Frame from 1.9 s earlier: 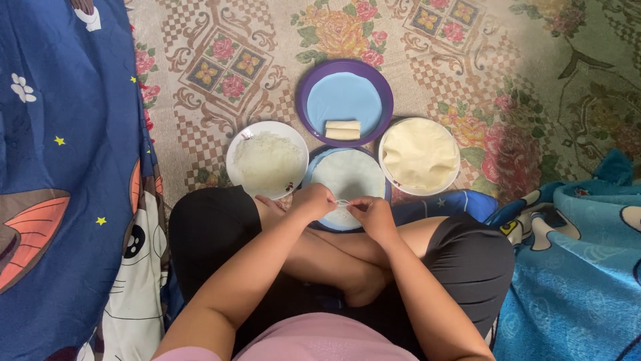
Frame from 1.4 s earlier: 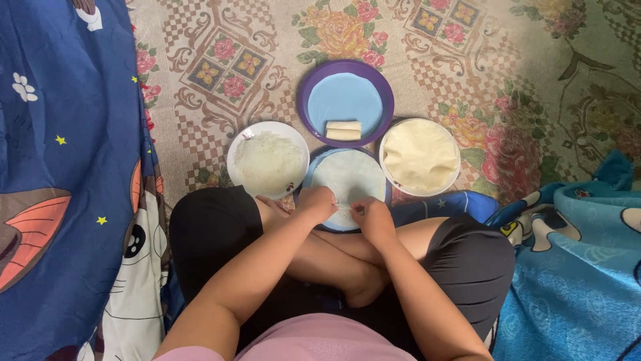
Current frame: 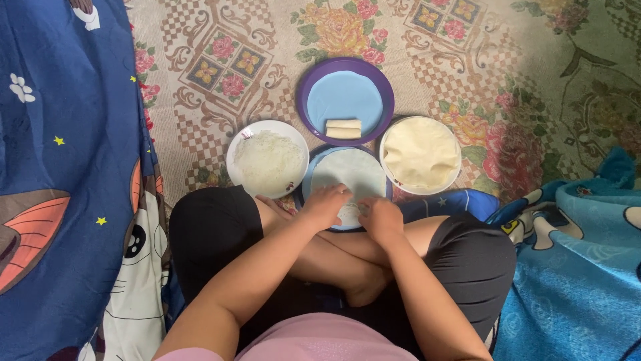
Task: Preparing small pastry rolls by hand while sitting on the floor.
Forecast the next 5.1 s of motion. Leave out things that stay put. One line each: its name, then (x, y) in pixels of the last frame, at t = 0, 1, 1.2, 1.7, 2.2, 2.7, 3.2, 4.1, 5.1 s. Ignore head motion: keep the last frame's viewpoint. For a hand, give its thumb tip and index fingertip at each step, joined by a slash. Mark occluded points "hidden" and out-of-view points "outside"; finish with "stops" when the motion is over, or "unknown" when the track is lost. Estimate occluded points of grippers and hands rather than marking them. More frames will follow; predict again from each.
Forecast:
right hand: (361, 217)/(361, 205) (358, 218)/(356, 205) (373, 212)/(371, 203) (363, 220)/(365, 214) (365, 217)/(366, 216) (363, 213)/(363, 210) (350, 214)/(348, 205) (373, 208)/(366, 199) (356, 214)/(353, 209)

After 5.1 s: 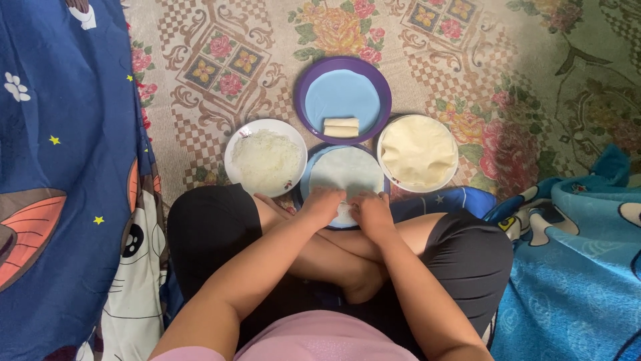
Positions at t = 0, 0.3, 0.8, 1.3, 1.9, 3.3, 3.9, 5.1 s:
thin bunch of translucent noodles: hidden hidden hidden hidden hidden (275, 165) (276, 157) (326, 153)
left hand: (335, 211)/(344, 196) (335, 210)/(339, 200) (331, 195)/(329, 190) (342, 208)/(339, 208) (319, 193)/(315, 185) (265, 165)/(270, 171) (265, 160)/(275, 165) (317, 156)/(321, 149)
right hand: (355, 212)/(351, 207) (355, 214)/(353, 204) (365, 201)/(358, 198) (350, 209)/(348, 210) (334, 197)/(333, 195) (276, 170)/(274, 167) (278, 161)/(278, 158) (332, 165)/(331, 156)

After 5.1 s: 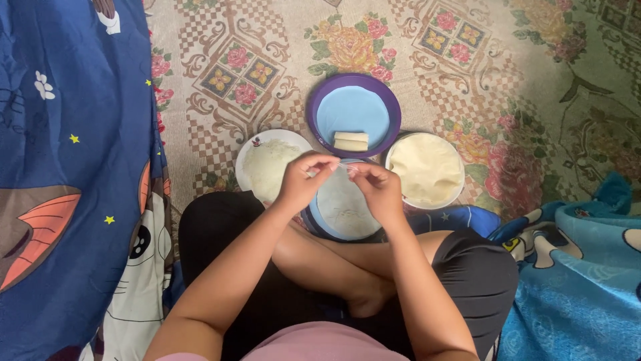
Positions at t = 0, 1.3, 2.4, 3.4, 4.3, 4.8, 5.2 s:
thin bunch of translucent noodles: (344, 164) (343, 206) (348, 213) (362, 209) (351, 214) stops
left hand: (335, 167)/(339, 160) (334, 205)/(336, 205) (339, 211)/(335, 218) (358, 217)/(354, 213) (345, 216)/(338, 218) (342, 216)/(341, 213) (342, 213)/(345, 211)
right hand: (349, 176)/(349, 167) (349, 210)/(346, 204) (360, 218)/(358, 215) (366, 213)/(361, 206) (359, 219)/(361, 218) stops

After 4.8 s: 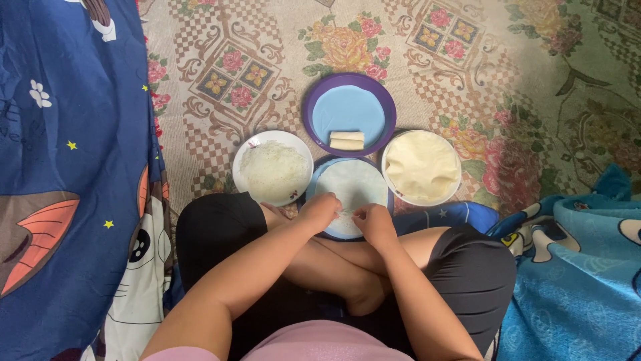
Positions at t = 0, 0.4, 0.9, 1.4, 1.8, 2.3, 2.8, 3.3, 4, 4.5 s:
left hand: (338, 214)/(337, 211) (338, 211)/(341, 209) (289, 182)/(290, 174) (286, 187)/(287, 185) (279, 180)/(278, 184) (282, 175)/(280, 174) (276, 179)/(276, 177) (264, 173)/(264, 172) (278, 170)/(282, 171) (277, 164)/(278, 163)
right hand: (355, 218)/(357, 215) (352, 218)/(353, 215) (319, 197)/(316, 192) (301, 185)/(302, 182) (290, 179)/(287, 178) (288, 170)/(285, 168) (286, 172)/(284, 168) (296, 175)/(296, 173) (285, 173)/(283, 165) (284, 180)/(285, 175)

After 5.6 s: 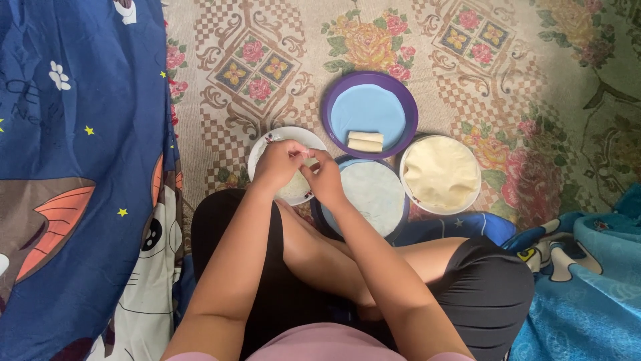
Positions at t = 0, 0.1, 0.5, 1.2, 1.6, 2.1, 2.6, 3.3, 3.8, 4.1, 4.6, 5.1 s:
folded bunch of translucent noodles: (306, 155) (304, 158) (304, 166) (307, 168) (302, 173) (299, 168) (298, 171) (291, 158) (306, 164) (309, 158) (309, 161) (317, 156)
left hand: (302, 158)/(307, 155) (300, 159)/(305, 154) (300, 155)/(304, 152) (299, 155)/(303, 152) (296, 174)/(298, 162) (295, 176)/(294, 174) (284, 172)/(288, 169) (278, 168)/(280, 166) (299, 174)/(298, 170) (295, 159)/(298, 155) (304, 160)/(310, 155) (304, 156)/(312, 149)
right hand: (301, 166)/(306, 154) (301, 168)/(300, 166) (302, 177)/(305, 174) (313, 185)/(314, 182) (306, 175)/(304, 174) (302, 171)/(299, 166) (302, 174)/(300, 172) (290, 158)/(288, 152) (311, 168)/(306, 162) (322, 167)/(319, 162) (304, 180)/(308, 163) (321, 167)/(321, 163)

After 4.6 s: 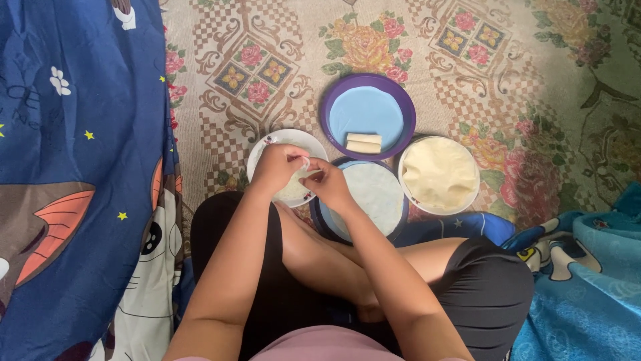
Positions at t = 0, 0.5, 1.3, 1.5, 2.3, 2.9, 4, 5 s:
folded bunch of translucent noodles: (306, 163) (315, 158) (386, 213) (382, 219) (372, 214) (375, 216) (373, 220) (363, 213)
left hand: (301, 163)/(307, 157) (302, 159)/(309, 151) (375, 216)/(379, 207) (376, 232)/(378, 199) (366, 217)/(370, 212) (372, 220)/(372, 215) (370, 227)/(375, 209) (355, 216)/(360, 211)
right hand: (302, 183)/(305, 165) (319, 170)/(319, 165) (398, 219)/(395, 209) (382, 225)/(379, 215) (387, 222)/(383, 215) (383, 225)/(380, 217) (376, 222)/(371, 217) (372, 219)/(369, 211)

